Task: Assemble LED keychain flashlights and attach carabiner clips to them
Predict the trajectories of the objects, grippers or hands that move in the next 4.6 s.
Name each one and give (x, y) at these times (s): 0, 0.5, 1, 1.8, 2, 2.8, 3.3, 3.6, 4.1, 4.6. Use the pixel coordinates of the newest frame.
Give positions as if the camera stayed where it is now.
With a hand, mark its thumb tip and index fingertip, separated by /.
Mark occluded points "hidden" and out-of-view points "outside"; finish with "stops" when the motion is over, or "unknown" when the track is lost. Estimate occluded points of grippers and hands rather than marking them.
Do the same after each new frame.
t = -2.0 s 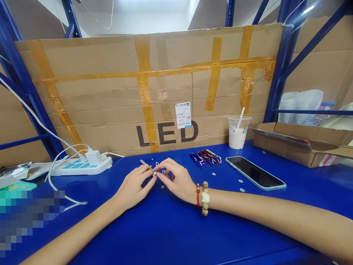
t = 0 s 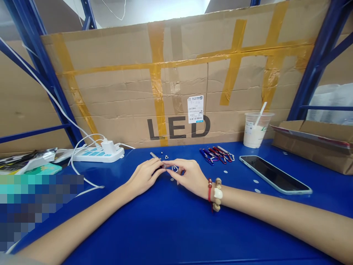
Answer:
blue keychain flashlight: (151, 161) (141, 154) (155, 162) (157, 165) (157, 162) (157, 162) (153, 161) (153, 163) (159, 166) (163, 169)
red keychain flashlight: (167, 166) hidden hidden hidden hidden (175, 165) (173, 167) (175, 167) (177, 163) (179, 166)
left hand: (165, 168)/(167, 168) (149, 153)/(147, 157) (159, 167)/(158, 163) (165, 168)/(161, 168) (163, 167)/(159, 166) (165, 170)/(160, 168) (167, 167)/(158, 165) (167, 167)/(158, 166) (171, 175)/(162, 171) (168, 171)/(168, 175)
right hand: (169, 171)/(162, 164) (173, 167)/(164, 166) (172, 168)/(165, 168) (172, 172)/(164, 171) (172, 172)/(164, 172) (173, 168)/(169, 167) (168, 169)/(162, 168) (167, 167)/(163, 167) (169, 164)/(167, 163) (168, 169)/(166, 169)

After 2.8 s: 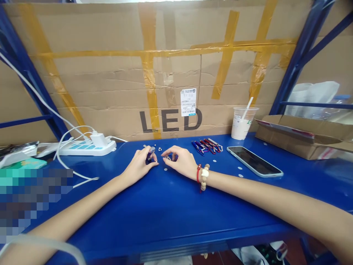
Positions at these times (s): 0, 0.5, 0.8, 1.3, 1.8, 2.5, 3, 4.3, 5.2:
blue keychain flashlight: (150, 154) (146, 153) (146, 154) (152, 157) (156, 160) (155, 158) (148, 154) (154, 157) (155, 159)
left hand: (159, 161)/(153, 159) (160, 158)/(151, 156) (160, 158)/(151, 157) (164, 165)/(155, 162) (161, 162)/(161, 165) (158, 157)/(155, 162) (153, 160)/(152, 155) (161, 166)/(158, 163) (165, 171)/(158, 166)
right hand: (166, 159)/(162, 157) (161, 160)/(155, 159) (160, 158)/(156, 158) (162, 154)/(160, 154) (161, 159)/(159, 159) (160, 158)/(162, 157) (164, 151)/(164, 152) (163, 149)/(169, 163) (166, 150)/(174, 159)

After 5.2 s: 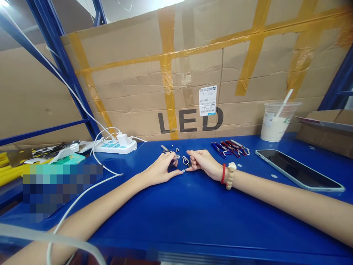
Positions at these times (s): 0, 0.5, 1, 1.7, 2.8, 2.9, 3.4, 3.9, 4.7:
left hand: (183, 172)/(177, 166) (181, 169)/(178, 165) (181, 167)/(181, 165) (180, 166)/(178, 166) (183, 169)/(176, 165) (183, 169)/(176, 164) (184, 172)/(177, 165) (184, 176)/(175, 166) (175, 159)/(172, 162)
right hand: (185, 150)/(193, 161) (184, 151)/(192, 161) (184, 152)/(192, 162) (182, 152)/(190, 163) (181, 153)/(190, 164) (182, 153)/(191, 165) (179, 160)/(189, 174) (178, 164)/(185, 174) (177, 172)/(176, 172)

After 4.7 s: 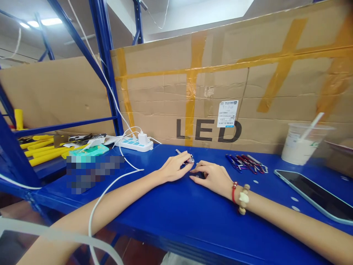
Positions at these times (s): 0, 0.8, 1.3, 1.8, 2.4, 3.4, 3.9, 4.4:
blue keychain flashlight: (187, 163) (190, 167) (192, 167) (194, 169) (197, 177) (193, 173) (182, 163) (204, 178)
red keychain flashlight: (197, 174) (201, 169) (205, 168) hidden hidden (213, 180) (214, 176) (214, 173)
left hand: (193, 163)/(189, 165) (194, 168)/(188, 171) (197, 171)/(191, 171) (199, 172)/(195, 170) (201, 179)/(198, 180) (199, 177)/(195, 175) (187, 167)/(183, 165) (208, 185)/(200, 177)
right hand: (192, 175)/(191, 175) (199, 169)/(194, 170) (202, 165)/(195, 163) (210, 162)/(205, 161) (204, 174)/(202, 173) (203, 178)/(200, 178) (212, 170)/(208, 166) (207, 175)/(205, 172)

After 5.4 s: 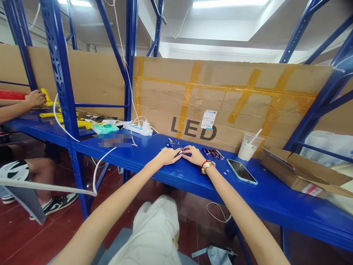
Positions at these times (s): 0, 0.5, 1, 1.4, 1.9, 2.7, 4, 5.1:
blue keychain flashlight: (180, 152) (176, 148) (177, 150) (176, 148) (175, 148) (168, 146) (172, 148) (161, 141)
left hand: (181, 154)/(179, 151) (178, 151)/(176, 146) (179, 152)/(176, 149) (178, 150)/(175, 147) (177, 149)/(175, 147) (172, 146)/(171, 146) (172, 150)/(173, 149) (163, 143)/(162, 142)
right hand: (182, 154)/(180, 153) (182, 153)/(179, 151) (183, 154)/(181, 153) (180, 154)/(179, 149) (181, 153)/(182, 153) (176, 145)/(176, 146) (173, 145)/(174, 150) (182, 148)/(183, 146)

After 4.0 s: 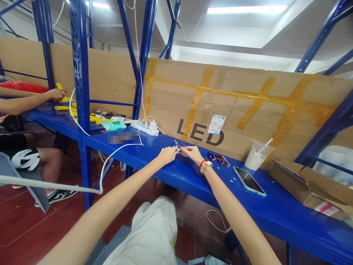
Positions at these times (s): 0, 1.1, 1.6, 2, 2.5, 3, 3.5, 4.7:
blue keychain flashlight: (178, 150) (168, 142) (166, 139) (171, 141) (177, 145) (177, 144) (176, 142) (174, 141)
red keychain flashlight: hidden hidden hidden (197, 149) (193, 148) (189, 147) (185, 146) (184, 146)
left hand: (178, 151)/(179, 150) (170, 144)/(168, 142) (170, 139)/(171, 142) unknown
right hand: (179, 147)/(180, 152) (188, 151)/(189, 148) (186, 153)/(188, 153) (191, 149)/(193, 149) (193, 152)/(193, 152) (190, 146)/(189, 146) (181, 145)/(179, 142) (180, 147)/(179, 143)

